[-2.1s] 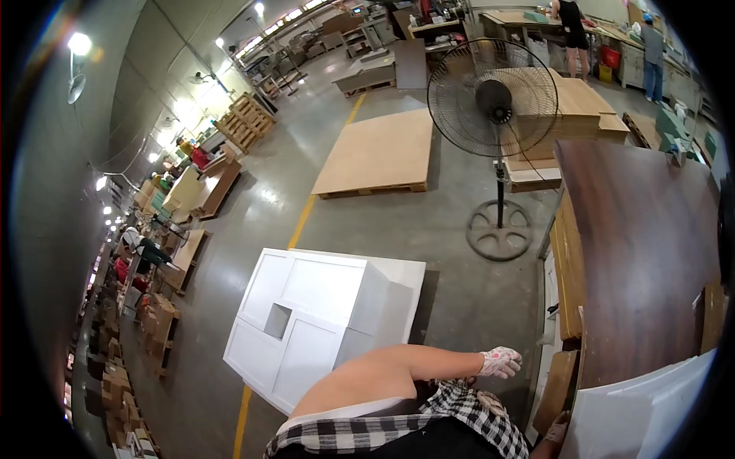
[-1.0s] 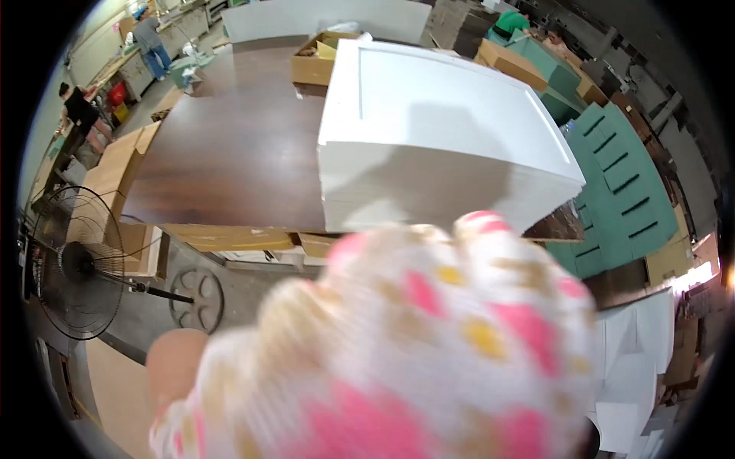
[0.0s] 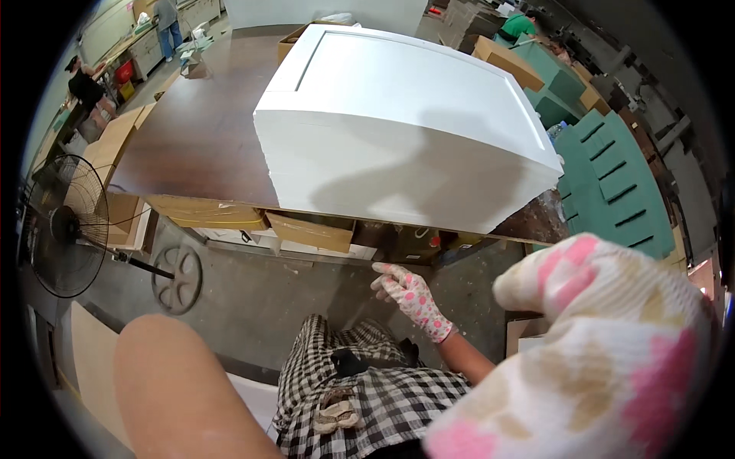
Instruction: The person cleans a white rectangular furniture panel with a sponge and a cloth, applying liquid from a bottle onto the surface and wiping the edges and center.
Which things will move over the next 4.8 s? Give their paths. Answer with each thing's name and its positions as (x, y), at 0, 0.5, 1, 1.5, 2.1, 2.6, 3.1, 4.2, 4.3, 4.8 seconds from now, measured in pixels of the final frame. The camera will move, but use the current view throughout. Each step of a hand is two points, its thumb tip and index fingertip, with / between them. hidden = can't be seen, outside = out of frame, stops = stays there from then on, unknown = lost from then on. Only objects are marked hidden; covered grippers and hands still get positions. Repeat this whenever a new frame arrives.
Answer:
white cabinet door: hidden hidden hidden hidden (444, 253) (452, 255) (469, 244) (562, 176) stops
left hand: (389, 321)/(406, 273) (354, 349)/(359, 286) (352, 261)/(371, 241) (402, 259)/(405, 250) (404, 268)/(412, 251) (417, 286)/(410, 256) (401, 221)/(407, 206) (385, 187)/(393, 153) (387, 188)/(404, 149) (387, 185)/(399, 162)
right hand: (384, 276)/(374, 266) (381, 294)/(371, 285) (412, 276)/(413, 280) (457, 239)/(454, 237) (444, 273)/(435, 275) (439, 279)/(435, 265) (450, 269)/(452, 256) (433, 170)/(419, 163) (430, 181)/(416, 174) (394, 134)/(402, 128)

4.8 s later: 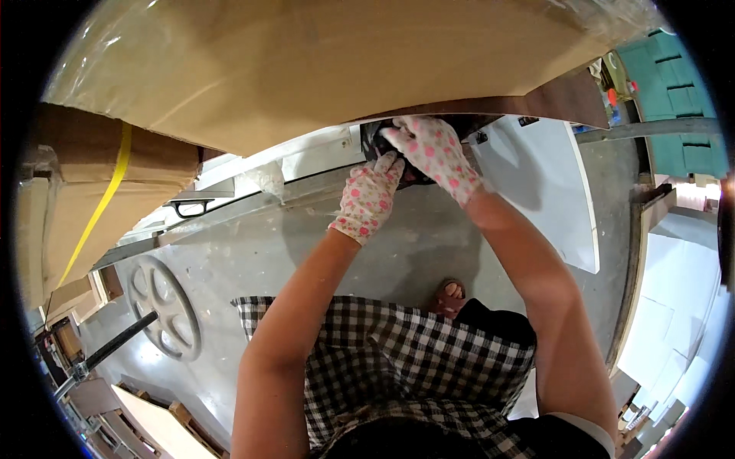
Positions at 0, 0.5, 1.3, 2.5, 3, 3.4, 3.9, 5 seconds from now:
black floral bag: (396, 149) (410, 149) (432, 145) hidden (449, 143) (404, 149) stops
orange and yellow snack bag: hidden hidden (434, 113) (472, 116) (500, 118) (481, 115) (482, 130) (458, 122)
left hand: (386, 185)/(397, 162) (380, 185)/(389, 161) (394, 144)/(396, 118) (411, 146)/(406, 133) (426, 167)/(436, 148) (433, 455)/(474, 449) outside/(484, 456) (428, 243)/(441, 231)
right hand: (393, 134)/(400, 128) (428, 121)/(429, 117) (450, 104)/(448, 95) (410, 148)/(401, 145) (450, 115)/(445, 104) (415, 123)/(425, 112) (419, 122)/(420, 92) (447, 104)/(460, 82)

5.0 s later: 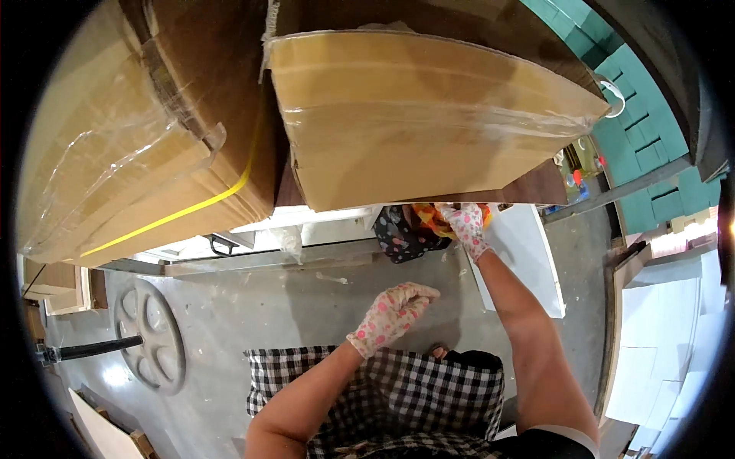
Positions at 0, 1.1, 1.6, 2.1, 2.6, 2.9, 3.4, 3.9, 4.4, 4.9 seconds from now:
golden bread roll: hidden (422, 284) (419, 302) (419, 322) (387, 257) (411, 266) (427, 292) (503, 401) (508, 421) hidden
clear plastic wrapper: hidden (424, 283) (420, 297) (419, 318) (393, 258) (421, 267) (433, 290) (507, 393) (512, 415) (532, 418)
left hand: (425, 302)/(434, 294) (422, 294)/(424, 267) (413, 289)/(418, 281) (416, 303)/(412, 293) (353, 257)/(355, 252) (376, 269)/(377, 261) (383, 281)/(387, 267) (370, 405)/(386, 410) (383, 398)/(394, 394) (384, 399)/(396, 387)
right hand: (438, 203)/(449, 186) (446, 278)/(443, 269) (435, 284)/(432, 278) (430, 295)/(427, 294) (475, 252)/(461, 255) (431, 289)/(420, 270) (415, 307)/(425, 268) (450, 375)/(426, 357) (449, 398)/(420, 379) (466, 389)/(434, 367)

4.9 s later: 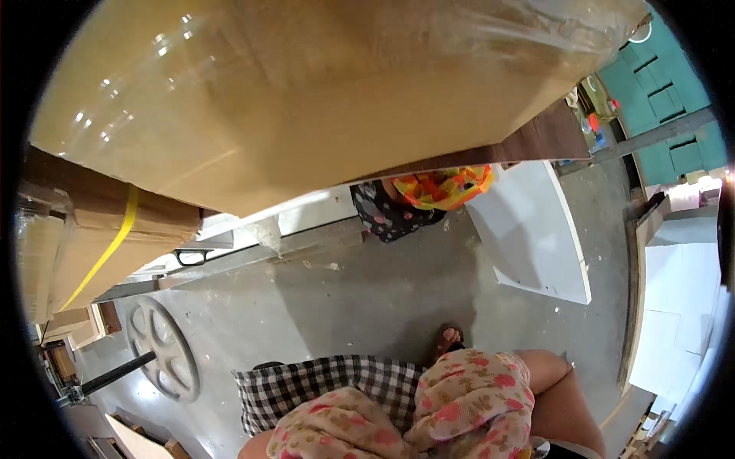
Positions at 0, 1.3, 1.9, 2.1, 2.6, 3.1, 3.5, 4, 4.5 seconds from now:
white cabinet door: (533, 229) (533, 229) (533, 229) (533, 229) (533, 229) (533, 229) (523, 232) (471, 221) (427, 187)
black floral bag: (388, 212) (388, 212) (388, 212) (388, 212) (382, 204) (375, 187) (375, 187) (375, 187) hidden
golden bread roll: hidden (404, 288) (347, 258) (337, 259) (359, 285) (368, 288) (383, 271) (379, 318) (307, 278)
clear plastic wrapper: (537, 449) (433, 284) (417, 278) (424, 274) (393, 220) (442, 276) (507, 308) (435, 304) (417, 343)
left hand: (366, 420)/(380, 405) (413, 318)/(394, 259) (321, 269)/(339, 238) (312, 271)/(333, 239) (348, 294)/(351, 267) (360, 299)/(363, 271) (375, 277)/(384, 256) (354, 319)/(385, 284) (278, 282)/(310, 246)
right hand: (461, 413)/(423, 385) (411, 315)/(404, 267) (427, 289)/(423, 239) (430, 279)/(428, 249) (403, 214)/(410, 209) (442, 290)/(439, 272) (515, 310)/(516, 303) (428, 308)/(429, 296) (433, 331)/(408, 325)

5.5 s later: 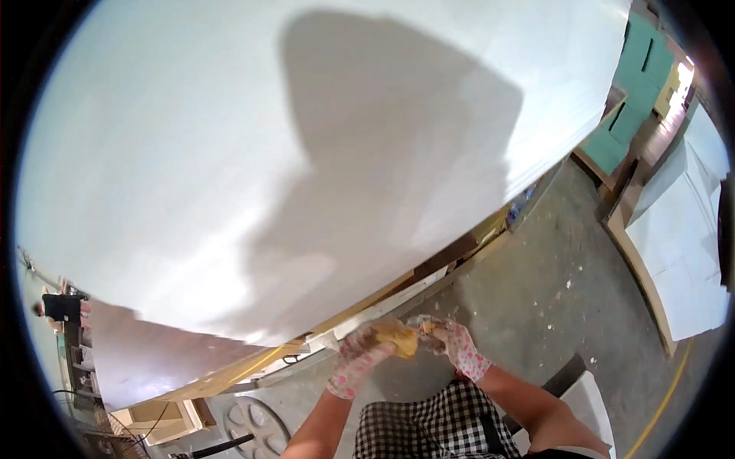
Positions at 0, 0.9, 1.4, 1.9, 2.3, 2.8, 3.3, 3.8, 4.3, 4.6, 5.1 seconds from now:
golden bread roll: (396, 337) (367, 414) (511, 300) (604, 184) (589, 122) (572, 103) (581, 136) (619, 147) (645, 157) (657, 162) (633, 194)
clear plastic wrapper: (427, 330) (507, 306) (593, 284) (645, 261) (638, 224) (591, 142) (558, 127) (499, 88) hidden hidden hidden
left hand: (391, 351)/(389, 326) (392, 453)/(380, 366) (518, 311)/(505, 281) (612, 191)/(597, 184) (588, 114)/(580, 118) (571, 89)/(553, 101) (579, 127)/(563, 134) (667, 192)/(661, 202) (677, 204)/(678, 215) (658, 160)/(654, 166) (640, 198)/(631, 206)
right hand: (431, 330)/(427, 324) (529, 291)/(507, 293) (589, 276)/(581, 274) (640, 252)/(636, 255) (639, 218)/(637, 219) (592, 141)/(590, 144) (559, 126)/(561, 132) (502, 87)/(505, 91) (482, 100)/(480, 106) (558, 133)/(558, 133) (575, 122)/(575, 123)

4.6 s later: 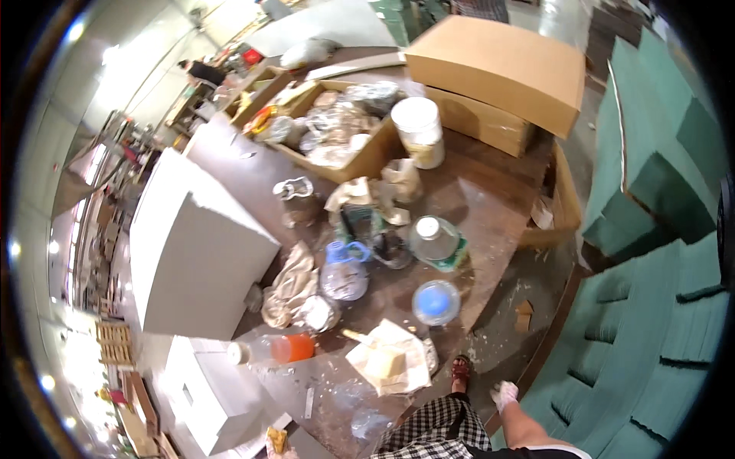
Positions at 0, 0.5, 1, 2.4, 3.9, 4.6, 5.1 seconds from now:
white framed furniture panel: (155, 218) (155, 218) (155, 218) (155, 218) (155, 218) (155, 218) (161, 237)
golden bread roll: (277, 439) (290, 419) (241, 406) (170, 261) (121, 236) (130, 257) (144, 297)
left hand: (276, 440)/(274, 434) (279, 419)/(284, 413) (234, 405)/(239, 399) (166, 261)/(172, 256) (116, 241)/(123, 226) (133, 264)/(132, 254) (145, 297)/(142, 291)
right hand: (491, 389)/(494, 388) (491, 412)/(492, 412) (380, 390)/(382, 390) (157, 292)/(161, 283) (122, 213)/(119, 205) (116, 300)/(117, 292) (149, 329)/(146, 312)

